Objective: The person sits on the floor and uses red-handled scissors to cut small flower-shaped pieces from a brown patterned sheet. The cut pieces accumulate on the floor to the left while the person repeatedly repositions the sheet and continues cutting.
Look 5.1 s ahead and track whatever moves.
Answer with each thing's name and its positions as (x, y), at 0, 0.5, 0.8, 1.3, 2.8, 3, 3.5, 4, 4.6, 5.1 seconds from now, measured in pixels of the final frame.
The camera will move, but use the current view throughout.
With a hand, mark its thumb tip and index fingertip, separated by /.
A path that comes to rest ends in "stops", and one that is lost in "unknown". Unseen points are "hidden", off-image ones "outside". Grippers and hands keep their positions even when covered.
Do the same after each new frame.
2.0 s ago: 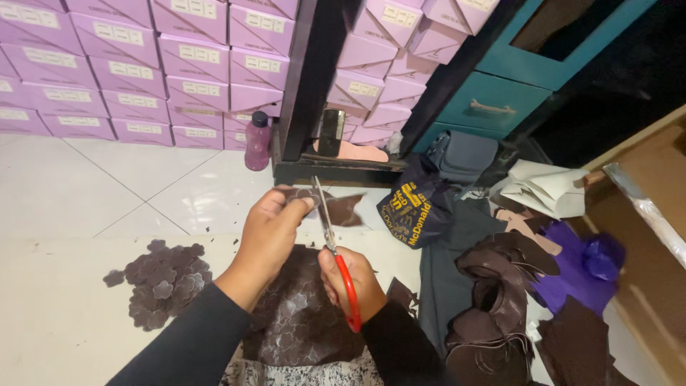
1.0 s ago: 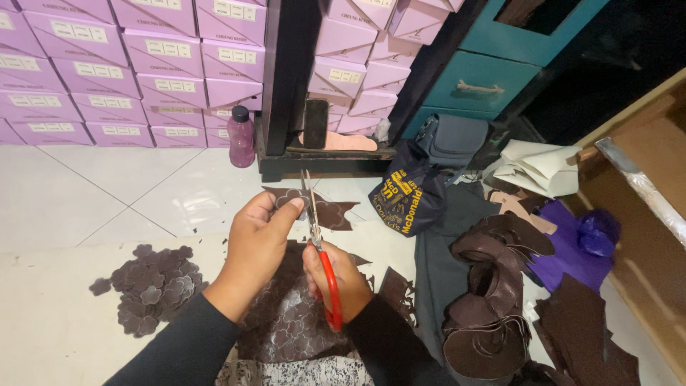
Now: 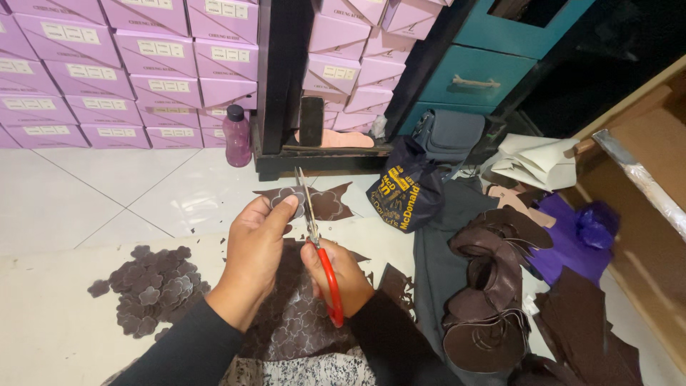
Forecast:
red-handled scissors: (317, 244) (326, 237) (315, 240) (278, 251) (194, 242) (184, 243) (212, 240) (175, 239) outside (66, 227)
brown flower-patterned piece: (287, 200) (286, 192) (278, 193) (238, 193) (141, 176) (131, 181) (168, 181) (126, 172) hidden outside
left hand: (290, 200)/(297, 204) (290, 194)/(295, 196) (285, 195)/(289, 199) (241, 206)/(252, 213) (145, 184)/(158, 190) (139, 189)/(152, 195) (177, 186)/(180, 191) (129, 171)/(135, 168) unknown
right hand: (307, 247)/(309, 268) (314, 240)/(320, 259) (303, 242)/(310, 261) (265, 255)/(272, 276) (174, 245)/(190, 269) (167, 250)/(183, 272) (193, 241)/(207, 270) (153, 242)/(171, 269) unknown

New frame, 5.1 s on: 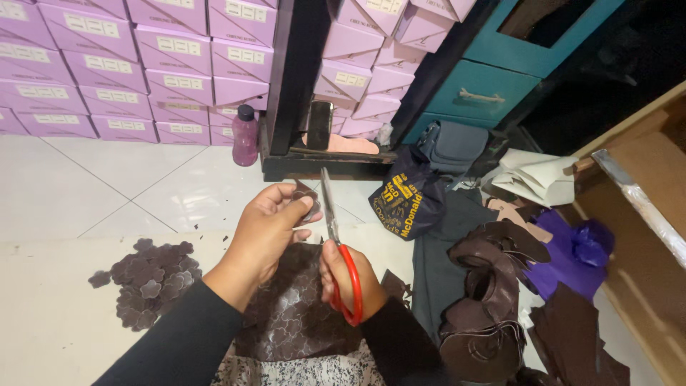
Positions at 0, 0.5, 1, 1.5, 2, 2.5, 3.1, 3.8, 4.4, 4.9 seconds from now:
red-handled scissors: (337, 242) (317, 249) (322, 241) (327, 247) (333, 242) (336, 250) (339, 255) (343, 243) (342, 247) (367, 237)
brown flower-patterned piece: (305, 203) (282, 199) (292, 195) (298, 204) (306, 199) (305, 203) (303, 202) (314, 199) (294, 194) (244, 221)
left hand: (308, 200)/(309, 193) (291, 205)/(292, 178) (297, 199)/(284, 164) (306, 207)/(295, 179) (313, 203)/(316, 199) (312, 209)/(316, 212) (306, 208)/(310, 214) (314, 198)/(309, 197) (296, 189)/(301, 192) (245, 214)/(245, 220)
right hand: (327, 242)/(325, 270) (303, 266)/(306, 279) (314, 251)/(316, 273) (319, 252)/(321, 270) (323, 243)/(323, 261) (327, 253)/(331, 273) (327, 263)/(326, 277) (332, 246)/(337, 273) (328, 246)/(338, 278) (357, 239)/(354, 266)

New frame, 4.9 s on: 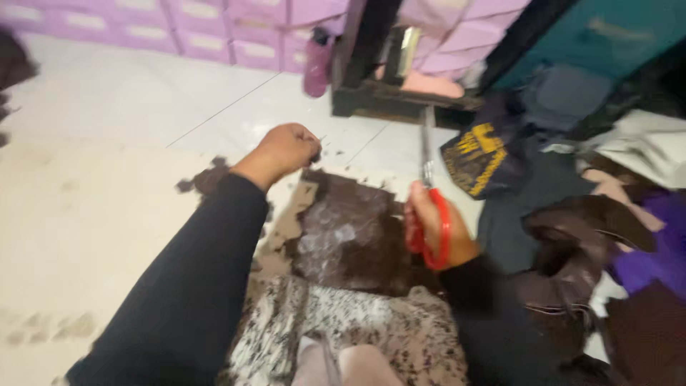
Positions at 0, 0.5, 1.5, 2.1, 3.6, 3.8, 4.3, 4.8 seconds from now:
red-handled scissors: (430, 187) (439, 199) (461, 231) (450, 215) (465, 176) (440, 188) (422, 191) (424, 192)
brown flower-patterned piece: hidden hidden hidden (366, 193) (398, 147) (397, 130) (413, 129) (420, 133)
left hand: (314, 148)/(314, 154) (281, 178)/(282, 174) (337, 219)/(333, 210) (377, 205)/(369, 192) (400, 151)/(400, 145) (392, 134)/(391, 120) (411, 134)/(403, 132) (417, 139)/(409, 135)
right hand: (419, 186)/(411, 212) (418, 210)/(426, 228) (446, 242)/(453, 256) (432, 226)/(440, 238) (425, 185)/(439, 183) (409, 194)/(416, 195) (411, 188)/(395, 202) (412, 190)/(400, 205)

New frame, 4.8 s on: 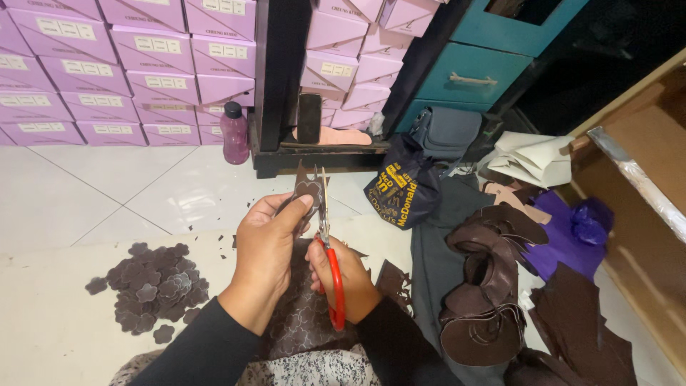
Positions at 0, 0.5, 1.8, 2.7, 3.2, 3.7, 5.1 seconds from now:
brown flower-patterned piece: (308, 194) (302, 193) (305, 208) (300, 206) (294, 208) (298, 200) (290, 197)
left hand: (305, 200)/(299, 197) (297, 198)/(292, 194) (307, 207)/(295, 203) (301, 208)/(296, 199) (296, 209)/(291, 197) (302, 207)/(284, 199) (300, 202)/(306, 202)
right hand: (314, 245)/(309, 260) (312, 247)/(312, 265) (320, 250)/(323, 275) (319, 256)/(322, 275) (317, 260)/(334, 282) (316, 252)/(328, 276) (310, 248)/(312, 274)

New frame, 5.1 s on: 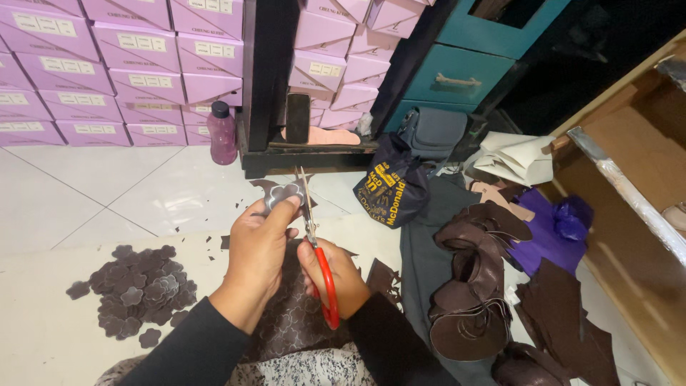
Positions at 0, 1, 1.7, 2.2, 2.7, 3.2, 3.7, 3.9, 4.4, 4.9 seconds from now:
brown flower-patterned piece: (283, 194) (280, 192) (274, 194) (279, 197) (279, 198) (292, 210) (295, 206) (291, 204) (283, 202) (278, 200)
left hand: (292, 199)/(299, 199) (289, 197)/(294, 195) (283, 200)/(291, 199) (289, 208)/(297, 208) (289, 209)/(300, 209) (297, 211)/(296, 206) (300, 206)/(299, 205) (293, 203)/(292, 199) (291, 204)/(290, 200) (290, 202)/(283, 188)
right hand: (303, 244)/(305, 270) (305, 244)/(312, 272) (310, 256)/(326, 278) (312, 255)/(321, 277) (311, 258)/(318, 277) (316, 252)/(317, 273) (312, 248)/(318, 274) (312, 249)/(320, 274) (311, 253)/(315, 274) (313, 253)/(325, 277)

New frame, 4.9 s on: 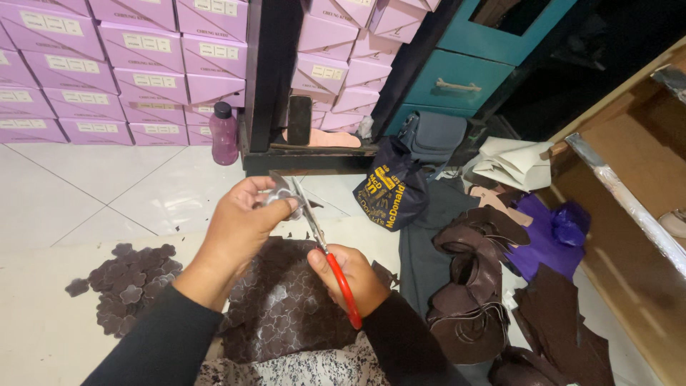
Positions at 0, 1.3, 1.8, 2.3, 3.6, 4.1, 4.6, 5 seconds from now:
brown flower-patterned piece: (282, 199) (284, 194) (300, 200) (297, 201) (287, 194) stops
left hand: (293, 202)/(287, 188) (288, 200)/(290, 206) (302, 208)/(302, 213) (302, 206)/(302, 212) (293, 198)/(296, 203) (293, 198)/(296, 205) (294, 201)/(295, 211) (292, 202)/(292, 210)
right hand: (315, 253)/(327, 277) (306, 254)/(307, 270) (313, 251)/(312, 271) (311, 249)/(312, 270) (303, 246)/(306, 267) (305, 251)/(299, 269) (308, 250)/(312, 271) (310, 251)/(314, 270)

